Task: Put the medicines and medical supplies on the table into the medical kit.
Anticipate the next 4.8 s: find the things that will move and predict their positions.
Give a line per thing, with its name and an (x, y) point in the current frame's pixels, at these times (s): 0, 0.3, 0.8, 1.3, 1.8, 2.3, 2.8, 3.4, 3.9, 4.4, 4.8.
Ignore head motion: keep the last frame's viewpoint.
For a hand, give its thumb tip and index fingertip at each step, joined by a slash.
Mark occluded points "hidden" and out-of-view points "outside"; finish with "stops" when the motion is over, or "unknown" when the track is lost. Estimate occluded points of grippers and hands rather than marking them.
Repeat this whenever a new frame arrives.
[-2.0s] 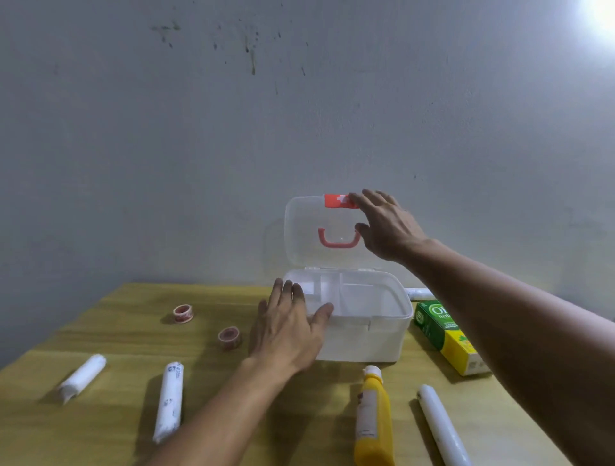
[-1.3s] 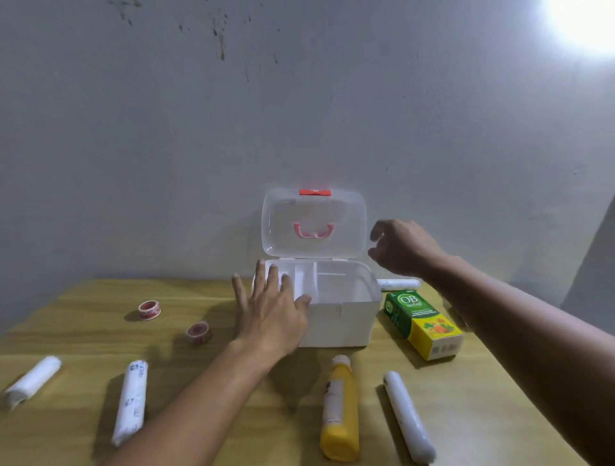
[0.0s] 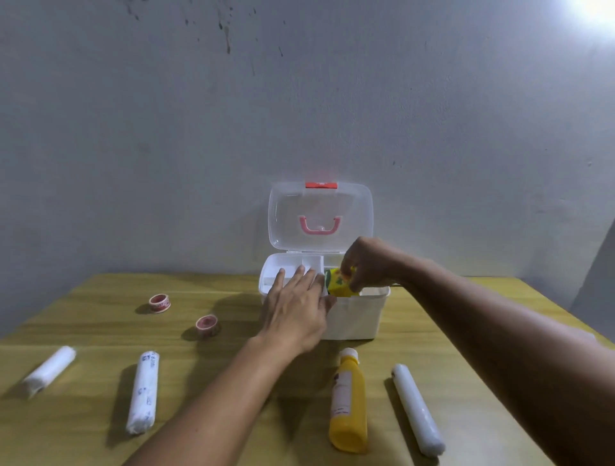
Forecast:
flat clear plastic case: (551, 338) (551, 338) (551, 338) (555, 328) (564, 358) (414, 270) (335, 282) hidden hidden hidden hidden
white bottle with green label: (475, 300) (475, 300) (475, 300) (475, 300) (475, 300) (475, 300) (475, 300) (475, 300) (477, 308) (385, 237) (355, 271)
left hand: (331, 287)/(323, 268) (330, 290)/(323, 268) (387, 292)/(370, 265) (395, 303)/(406, 274) (401, 307)/(406, 270) (318, 279)/(301, 265) (313, 286)/(288, 261) (395, 284)/(378, 262) (401, 284)/(381, 262) (322, 265)/(311, 272) (306, 277)/(297, 285)
right hand: (351, 288)/(344, 278) (334, 294)/(331, 284) (435, 275)/(434, 266) (536, 327)/(546, 332) (552, 374)/(527, 343) (418, 270)/(414, 263) (330, 293)/(336, 271) (445, 280)/(443, 277) (464, 302)/(479, 299) (376, 238)/(382, 233) (345, 283)/(348, 246)

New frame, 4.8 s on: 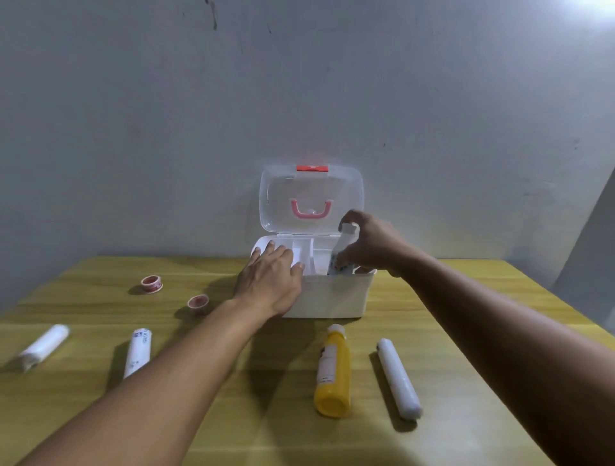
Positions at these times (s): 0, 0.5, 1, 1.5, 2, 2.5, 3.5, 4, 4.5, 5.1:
white bottle with green label: (343, 251) (323, 262) stops
yellow bottle with white cap: (332, 373) (332, 373) (332, 375) (375, 232) (346, 263) (345, 257) stops
long white gauze roll: (398, 379) (398, 379) (398, 379) (398, 379) (398, 379) (398, 379) (398, 379) (401, 377) (360, 237) (349, 254)
wrapped white gauze roll: (398, 261) (398, 261) (398, 261) (398, 261) (398, 261) (398, 261) (431, 356) (423, 379) (376, 233) (365, 252)
left hand: (295, 257)/(287, 265) (297, 259)/(290, 262) (301, 279)/(300, 257) (298, 294)/(308, 270) (303, 304)/(309, 268) (361, 317)/(369, 280) (360, 292)/(370, 257) (280, 280)/(281, 279) (280, 281)/(279, 287) (280, 277)/(274, 265)
right hand: (334, 262)/(337, 227) (322, 257)/(325, 239) (316, 345)/(341, 341) (369, 224)/(385, 199) (341, 260)/(343, 245) (412, 257)/(399, 252) (408, 342)/(385, 323) (377, 350)/(374, 340) (361, 218)/(370, 203) (355, 232)/(354, 237)

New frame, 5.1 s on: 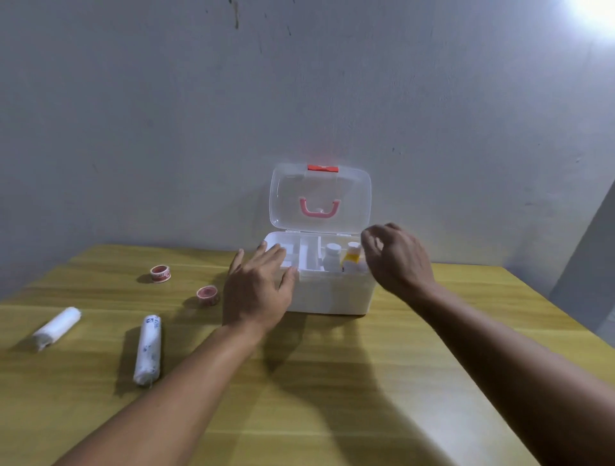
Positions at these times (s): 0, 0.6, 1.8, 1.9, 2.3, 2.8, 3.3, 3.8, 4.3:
long white gauze roll: (359, 252) (349, 267) stops
wrapped white gauze roll: (375, 251) (365, 266) stops
gauze roll with blue print: (148, 350) (148, 350) (182, 282) (198, 273) (236, 253) (291, 232) (309, 252) stops
short white gauze roll: (58, 327) (58, 327) (58, 327) (58, 327) (58, 327) (58, 327) (58, 327) (58, 327) (130, 289)
red and white tape roll: (208, 295) (208, 295) (208, 295) (211, 296) hidden hidden hidden (273, 259) (273, 259)
left hand: (291, 271)/(284, 260) (273, 250)/(268, 242) (188, 286)/(187, 281) (206, 278)/(204, 269) (239, 264)/(234, 266) (298, 245)/(283, 242) (279, 235)/(287, 245) (138, 286)/(133, 275) (129, 287)/(123, 281)
right hand: (365, 231)/(363, 236) (328, 198)/(335, 170) (309, 306)/(305, 268) (317, 306)/(313, 269) (341, 306)/(336, 273) (341, 310)/(336, 275) (345, 312)/(336, 275) (272, 306)/(274, 260) (270, 311)/(272, 265)

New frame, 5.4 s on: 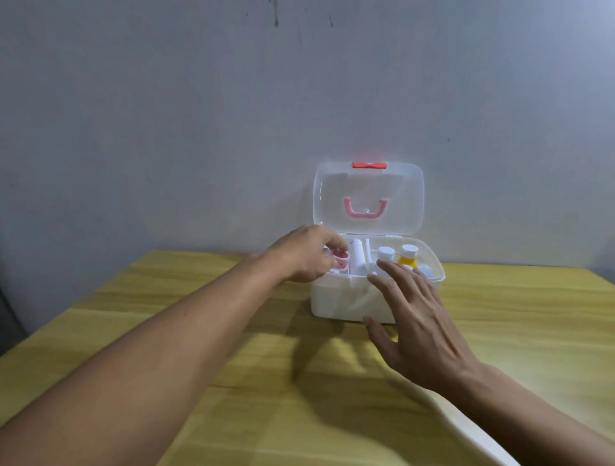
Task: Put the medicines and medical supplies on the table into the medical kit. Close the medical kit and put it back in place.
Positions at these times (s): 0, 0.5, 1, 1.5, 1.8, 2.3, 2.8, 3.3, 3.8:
white medical kit with clear lid and red latch: (372, 252) (372, 252) (372, 252) (372, 252) (372, 252) (373, 254) (367, 272) stops
left hand: (346, 262)/(348, 254) (353, 265)/(341, 258) (322, 235)/(322, 248) (327, 238)/(326, 216) (346, 245)/(331, 234) (345, 237)/(319, 217) (332, 205)/(319, 203) (371, 294)/(341, 234) (358, 302)/(340, 233)
right hand: (369, 319)/(372, 282) (372, 319)/(374, 289) (372, 322)/(372, 293) (376, 307)/(375, 278) (375, 210)/(378, 184) (375, 166)/(373, 156) (385, 290)/(386, 272) (385, 292)/(397, 235) (390, 293)/(397, 234)

